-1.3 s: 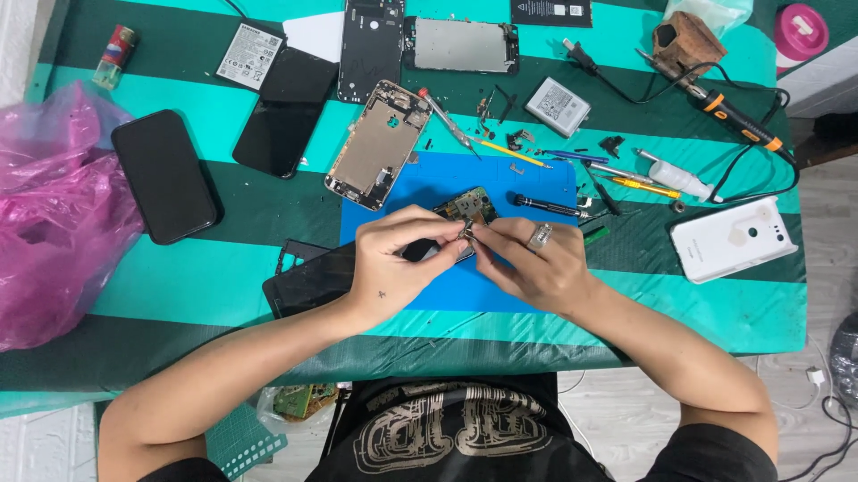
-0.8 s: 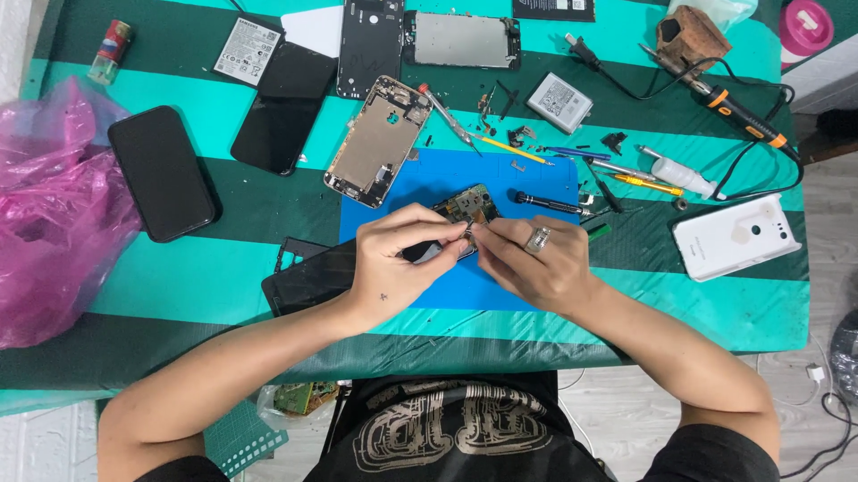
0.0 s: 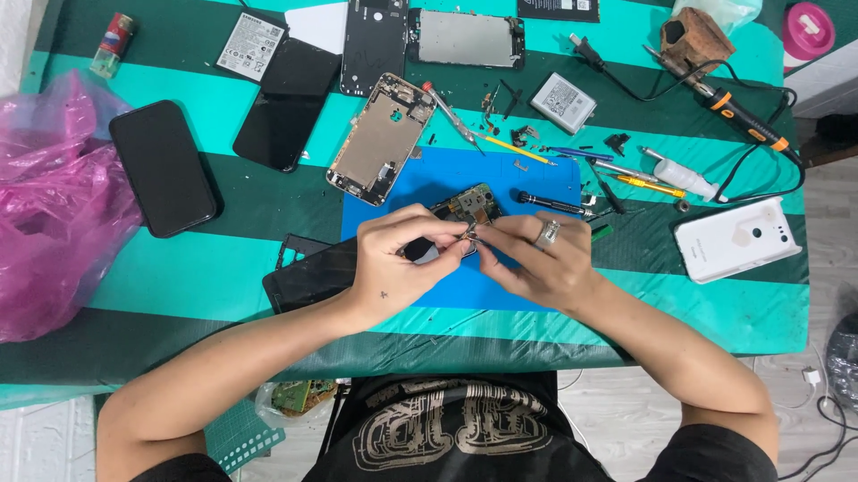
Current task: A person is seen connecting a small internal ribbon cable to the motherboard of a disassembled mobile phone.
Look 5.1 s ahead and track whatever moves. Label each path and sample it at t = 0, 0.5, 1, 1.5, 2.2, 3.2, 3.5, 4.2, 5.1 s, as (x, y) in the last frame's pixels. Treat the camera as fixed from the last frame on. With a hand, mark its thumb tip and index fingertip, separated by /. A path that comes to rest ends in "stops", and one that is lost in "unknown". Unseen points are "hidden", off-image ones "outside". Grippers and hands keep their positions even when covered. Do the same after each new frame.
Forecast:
left hand: (461, 238)/(472, 225) (463, 239)/(468, 230) (464, 238)/(469, 230) (463, 240)/(469, 229) (455, 231)/(453, 212) (460, 231)/(465, 216) (460, 234)/(466, 215) (460, 230)/(466, 218) (458, 230)/(464, 230)
right hand: (480, 235)/(476, 233) (482, 233)/(475, 233) (485, 236)/(478, 236) (489, 229)/(483, 227) (484, 223)/(475, 219) (487, 215)/(492, 189) (484, 216)/(487, 191) (482, 228)/(475, 221) (483, 230)/(476, 229)

